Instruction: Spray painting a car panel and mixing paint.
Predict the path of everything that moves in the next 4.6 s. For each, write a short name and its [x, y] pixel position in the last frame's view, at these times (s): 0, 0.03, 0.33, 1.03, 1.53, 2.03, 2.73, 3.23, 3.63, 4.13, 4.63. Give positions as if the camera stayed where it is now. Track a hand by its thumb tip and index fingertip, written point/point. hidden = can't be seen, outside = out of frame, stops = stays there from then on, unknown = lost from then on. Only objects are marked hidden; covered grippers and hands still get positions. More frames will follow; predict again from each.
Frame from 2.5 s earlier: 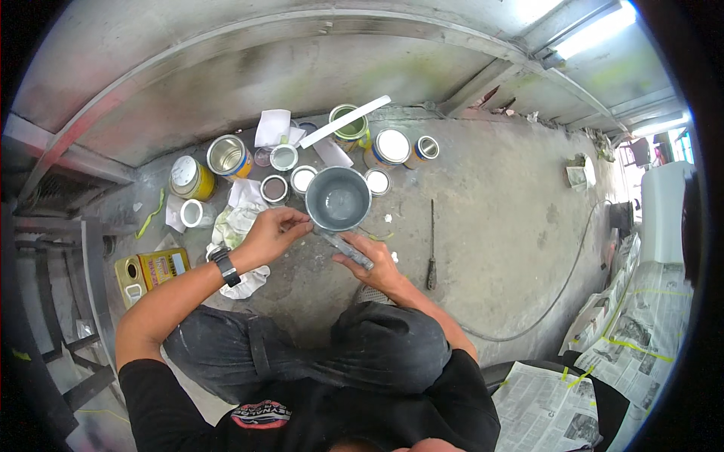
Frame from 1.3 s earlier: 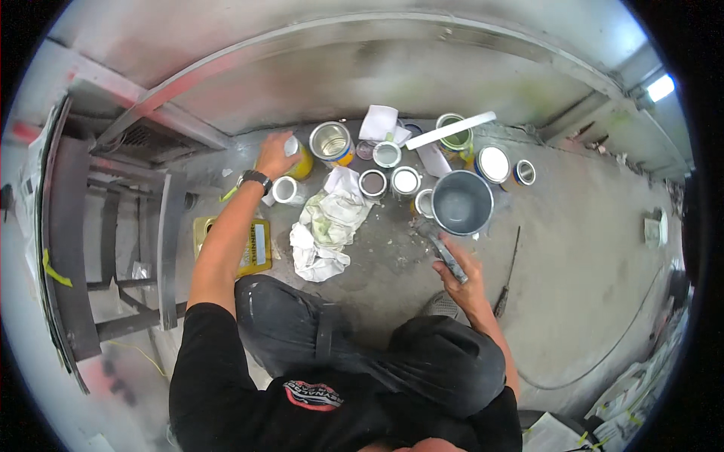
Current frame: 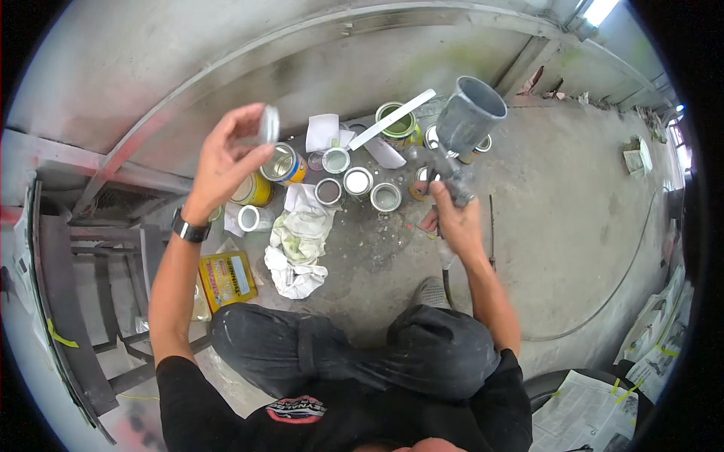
gray metal spray gun with cup: [454, 165] [449, 168] [391, 194] [381, 203] [388, 214] [473, 167] [488, 166] [507, 128] [518, 125] [518, 130] [512, 133]
round white spray gun cup lid: [269, 125] [280, 118] [377, 144] [379, 153] [414, 143] [495, 111] [513, 108] [542, 81] [563, 97] [554, 92] [549, 92]
long dark air hose: [447, 288] [446, 288] [575, 343] [572, 343] [568, 344] [475, 304] [477, 306] [473, 263] [467, 257] [470, 262] [466, 257]
left hand: [272, 148]/[262, 105] [282, 142]/[272, 96] [372, 177]/[398, 107] [371, 196]/[387, 137] [416, 168]/[422, 118] [463, 207]/[487, 188] [475, 222]/[498, 190] [356, 327]/[370, 292] [361, 314]/[373, 276] [366, 302]/[379, 265] [366, 295]/[378, 259]
right hand: [438, 176]/[430, 181] [430, 183]/[426, 184] [388, 225]/[396, 189] [382, 239]/[388, 204] [379, 238]/[385, 217] [448, 206]/[445, 218] [470, 201]/[463, 213] [503, 127]/[481, 139] [510, 126]/[491, 136] [510, 134]/[493, 141] [502, 137]/[490, 144]

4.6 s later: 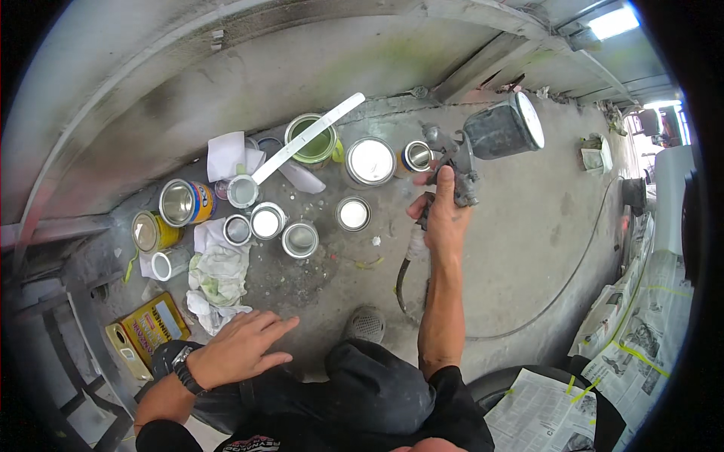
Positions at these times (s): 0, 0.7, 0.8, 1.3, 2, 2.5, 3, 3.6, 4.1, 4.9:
gray metal spray gun with cup: [462, 156] [472, 189] [474, 192] [660, 321] hidden hidden hidden hidden hidden hidden
round white spray gun cup lid: [528, 120] [534, 149] [527, 152] [671, 295] hidden hidden hidden hidden hidden hidden
long dark air hose: [399, 288] [422, 312] [436, 331] [635, 396] hidden hidden [681, 232] [677, 164] [667, 137] [662, 122]
left hand: [288, 360]/[296, 319] [293, 355]/[294, 311] [278, 346]/[272, 304] [313, 417]/[275, 350] [675, 190]/[664, 183] [673, 230]/[664, 234] [669, 226]/[658, 221] [660, 160]/[656, 159] [650, 128]/[646, 126] [652, 136]/[648, 134]
right hand: [448, 164]/[431, 166] [452, 194]/[437, 193] [455, 208]/[442, 204] [662, 341]/[651, 325] unknown

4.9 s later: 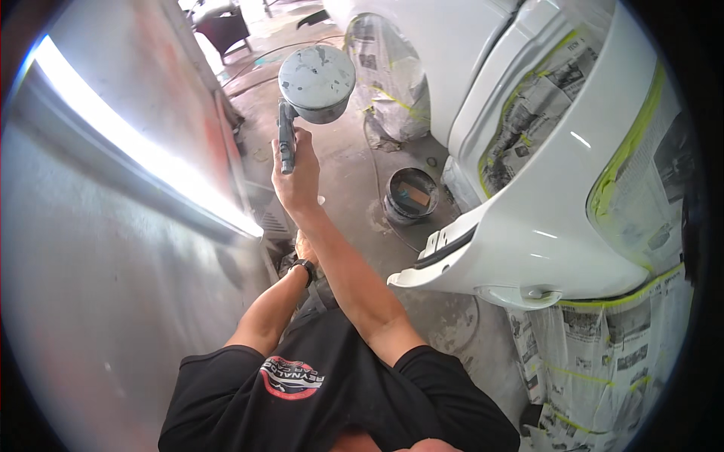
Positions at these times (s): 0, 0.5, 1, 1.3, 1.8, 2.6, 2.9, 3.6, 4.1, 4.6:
gray metal spray gun with cup: [290, 122] [370, 81] [423, 101] [445, 126] [469, 153] [468, 189] [472, 189] [471, 180] stops
round white spray gun cup lid: [317, 76] [413, 51] [468, 93] [484, 131] [507, 160] [501, 193] [505, 190] [503, 181] stops
long dark air hose: [316, 292] [329, 190] [350, 167] [373, 160] [410, 170] [429, 184] [439, 190] [442, 183] stops
left hand: [324, 229]/[319, 228] [328, 230]/[322, 223] [309, 214]/[303, 217] [301, 210]/[294, 211] [327, 191]/[332, 190] [330, 174]/[330, 179] [380, 173]/[387, 170] [387, 169]/[392, 154] stops
right hand: [276, 140]/[289, 132] [348, 90]/[359, 90] [403, 94]/[414, 104] [434, 120]/[428, 126] [466, 151]/[458, 156] [463, 186]/[456, 190] [465, 187]/[462, 194] [461, 184]/[461, 182] [465, 177]/[462, 176] [462, 178]/[460, 177]

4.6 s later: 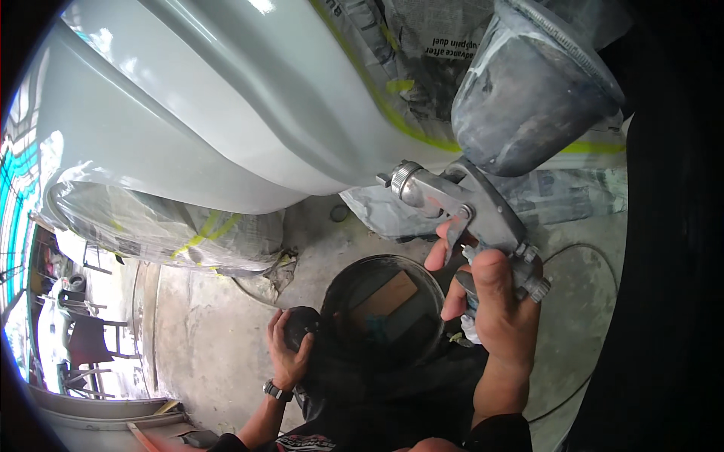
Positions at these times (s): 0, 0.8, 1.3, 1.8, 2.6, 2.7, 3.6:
gray metal spray gun with cup: [483, 203] [501, 183] [491, 191] [506, 182] [502, 179] [503, 174] [495, 92]
round white spray gun cup lid: [569, 47] [567, 58] [574, 39] [572, 53] [560, 70] [560, 64] hidden
long dark air hose: [457, 338] [451, 343] [439, 344] [451, 341] [438, 358] [442, 364] [412, 397]
right hand: [489, 246]/[448, 228] [492, 209]/[466, 226] [491, 230]/[452, 224] [498, 213]/[473, 214] [506, 200]/[470, 214] [507, 195]/[466, 212] [515, 111]/[429, 156]

